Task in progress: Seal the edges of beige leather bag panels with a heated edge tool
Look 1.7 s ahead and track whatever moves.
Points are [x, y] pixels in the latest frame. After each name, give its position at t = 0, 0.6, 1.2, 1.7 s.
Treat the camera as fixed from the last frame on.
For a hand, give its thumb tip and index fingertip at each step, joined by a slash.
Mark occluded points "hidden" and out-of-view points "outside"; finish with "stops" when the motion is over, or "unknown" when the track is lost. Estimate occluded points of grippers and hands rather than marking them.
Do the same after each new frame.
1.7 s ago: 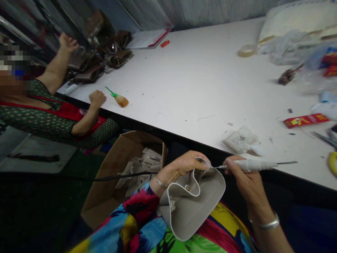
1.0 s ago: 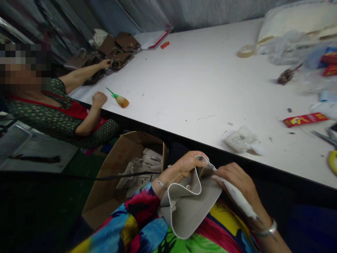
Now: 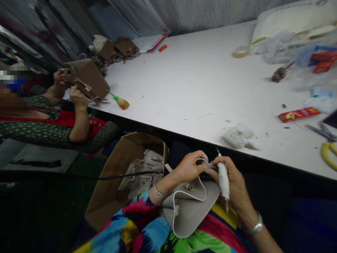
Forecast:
beige leather bag: [192, 200] [189, 203] [189, 206] [190, 206]
white-wrapped edge tool: [224, 181] [224, 186] [223, 190] [229, 190]
right hand: [207, 168]/[213, 166] [210, 171]/[212, 169] [210, 176]/[213, 172] [208, 175]/[215, 170]

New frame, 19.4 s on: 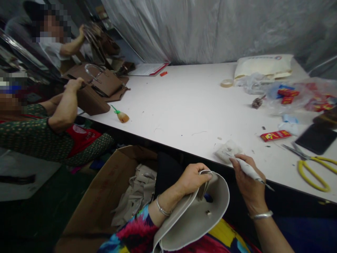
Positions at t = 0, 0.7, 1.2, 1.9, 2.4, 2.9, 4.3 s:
beige leather bag: [194, 213] [197, 217] [203, 219] [195, 208] [193, 210] [195, 212] [192, 213]
white-wrapped edge tool: [249, 170] [251, 173] [247, 172] [259, 174] [254, 177] [246, 165] [268, 205]
left hand: [212, 177]/[211, 177] [217, 184]/[215, 183] [220, 189]/[217, 188] [209, 173]/[205, 171] [210, 175]/[206, 172] [213, 179]/[210, 176] [206, 171]/[201, 170]
right hand: [232, 160]/[234, 157] [230, 168]/[227, 174] [226, 171]/[226, 178] [240, 161]/[239, 160] [236, 162]/[236, 160] [225, 163]/[225, 170] [243, 182]/[240, 174]

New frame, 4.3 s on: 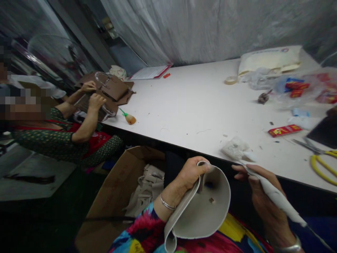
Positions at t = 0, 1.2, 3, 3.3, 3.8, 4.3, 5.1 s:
beige leather bag: [200, 206] [183, 173] [171, 213] [169, 215] [189, 205] [197, 201] [199, 205]
white-wrapped edge tool: [276, 197] [199, 192] [219, 205] [214, 193] [241, 187] [264, 170] [268, 169]
left hand: [213, 166]/[208, 165] [160, 151]/[159, 152] [137, 163]/[143, 166] [195, 182]/[202, 172] [206, 170]/[208, 170] [216, 174]/[217, 173] [219, 179]/[218, 176]
right hand: [250, 175]/[247, 168] [196, 183]/[191, 178] [197, 188]/[207, 179] [199, 179]/[206, 173] [228, 169]/[229, 162] [245, 158]/[246, 157] [243, 160]/[242, 161]

